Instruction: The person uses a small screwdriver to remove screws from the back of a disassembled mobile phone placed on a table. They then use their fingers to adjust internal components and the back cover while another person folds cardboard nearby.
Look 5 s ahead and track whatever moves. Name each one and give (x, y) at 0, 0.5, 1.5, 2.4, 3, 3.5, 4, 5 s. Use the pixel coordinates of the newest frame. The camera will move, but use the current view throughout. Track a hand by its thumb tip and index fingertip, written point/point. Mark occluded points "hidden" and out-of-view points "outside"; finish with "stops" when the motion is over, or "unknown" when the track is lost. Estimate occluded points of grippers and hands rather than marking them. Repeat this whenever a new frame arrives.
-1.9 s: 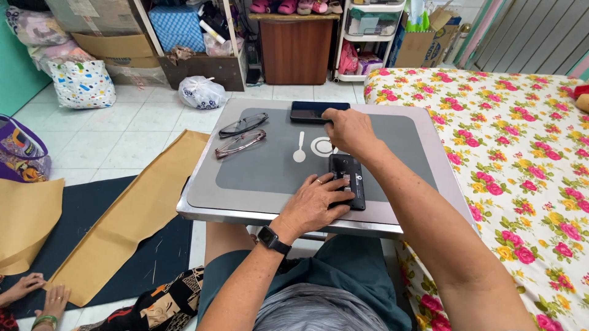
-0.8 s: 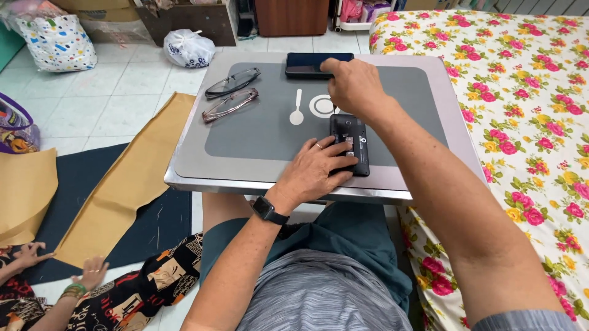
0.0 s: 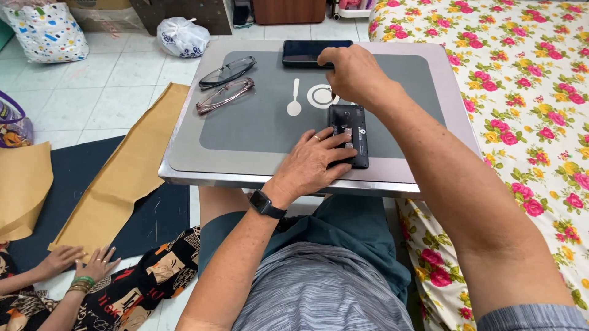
left hand: (348, 166)/(355, 156) (349, 166)/(356, 156) (348, 166)/(356, 156) (349, 166)/(356, 156) (352, 150)/(361, 127) (352, 166)/(353, 146) (353, 168)/(353, 146) (367, 183)/(360, 149)
right hand: (335, 69)/(321, 61) (333, 66)/(326, 57) (339, 72)/(331, 68) (339, 71)/(321, 53) (335, 75)/(320, 60) (336, 68)/(325, 66) (337, 67)/(326, 57) (334, 72)/(316, 63)

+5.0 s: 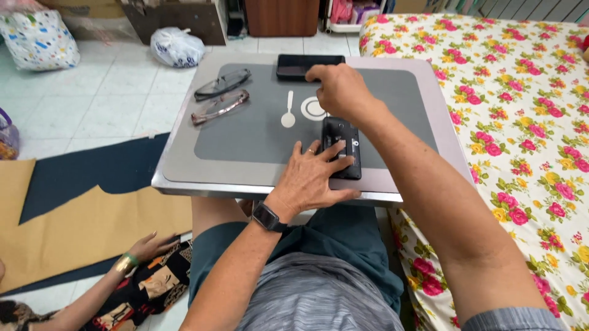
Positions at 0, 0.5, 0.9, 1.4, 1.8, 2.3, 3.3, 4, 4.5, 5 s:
left hand: (359, 194)/(351, 161) (336, 159)/(332, 143) (290, 139)/(276, 149) (300, 152)/(295, 151) (345, 177)/(344, 156) (342, 181)/(341, 157) (332, 176)/(333, 159) (337, 180)/(335, 156) (413, 189)/(407, 150) (384, 217)/(378, 210)
right hand: (326, 87)/(309, 78) (323, 93)/(310, 79) (327, 89)/(319, 75) (325, 88)/(319, 77) (328, 88)/(321, 76) (327, 87)/(318, 77) (332, 84)/(317, 71) (324, 93)/(315, 80) (322, 95)/(317, 88) (325, 91)/(313, 80)

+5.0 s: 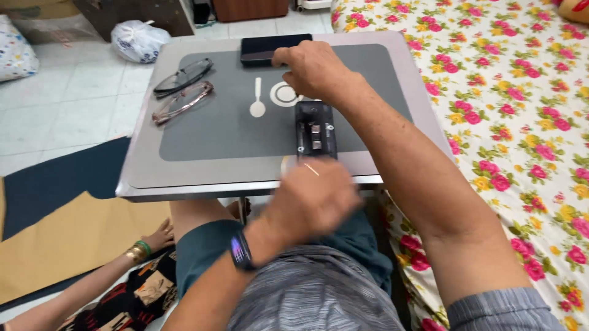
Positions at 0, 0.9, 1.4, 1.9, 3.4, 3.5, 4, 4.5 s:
small gold screwdriver: hidden (298, 96) (299, 91) (301, 81) (310, 77) (308, 78) (316, 86) (316, 84)
left hand: (357, 200)/(352, 194) (315, 166)/(306, 137) (314, 164)/(306, 138) (314, 156)/(305, 147) (301, 134)/(294, 111) (299, 133)/(301, 109) (294, 125)/(305, 111) (291, 115)/(306, 111)
right hand: (291, 72)/(278, 61) (294, 69)/(268, 60) (297, 66)/(283, 55) (297, 62)/(289, 56) (306, 70)/(296, 60) (312, 70)/(291, 60) (318, 76)/(326, 79) unknown

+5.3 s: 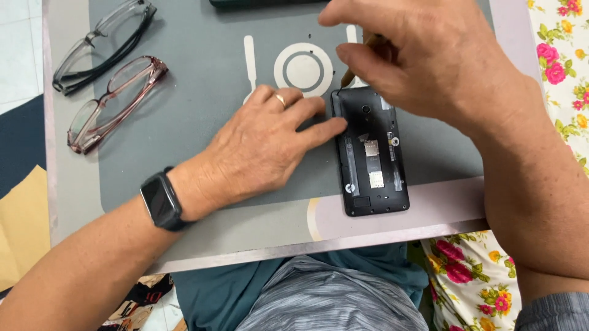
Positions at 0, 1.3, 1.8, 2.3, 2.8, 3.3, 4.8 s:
small gold screwdriver: (359, 63) hidden hidden outside (417, 23) (418, 24) (457, 168)
left hand: (302, 135)/(340, 121) (301, 138)/(341, 129) (313, 146)/(336, 118) (313, 154)/(334, 121) (313, 154)/(331, 123) (313, 155)/(331, 122) (370, 227)/(366, 189)

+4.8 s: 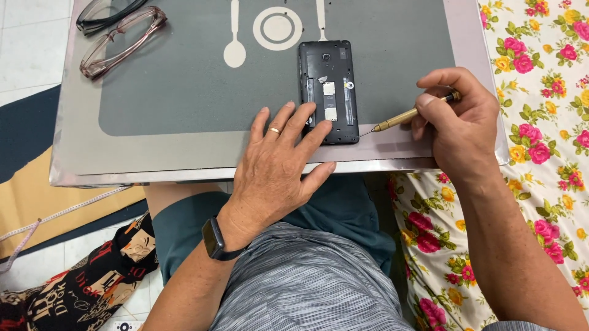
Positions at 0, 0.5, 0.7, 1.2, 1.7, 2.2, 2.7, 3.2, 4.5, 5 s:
small gold screwdriver: (410, 115) (408, 116) (408, 117) (406, 117) (408, 121) (369, 131) (369, 129) (374, 123) hidden (372, 123)
right hand: (421, 98)/(420, 86) (418, 100)/(415, 88) (418, 100)/(415, 89) (417, 101)/(416, 91) (422, 103)/(418, 97) (372, 120)/(348, 102) (368, 121)/(340, 101) (359, 117)/(343, 93) (362, 125)/(328, 101) (379, 120)/(355, 91)

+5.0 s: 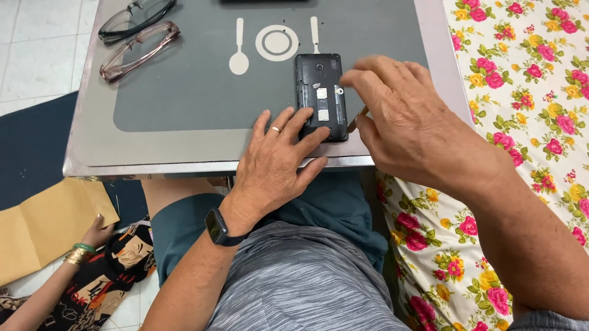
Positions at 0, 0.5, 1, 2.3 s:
small gold screwdriver: (360, 116) (352, 126) hidden hidden
right hand: (365, 113)/(345, 88) (358, 110)/(355, 103) (352, 107)/(339, 105) (348, 117)/(326, 103)

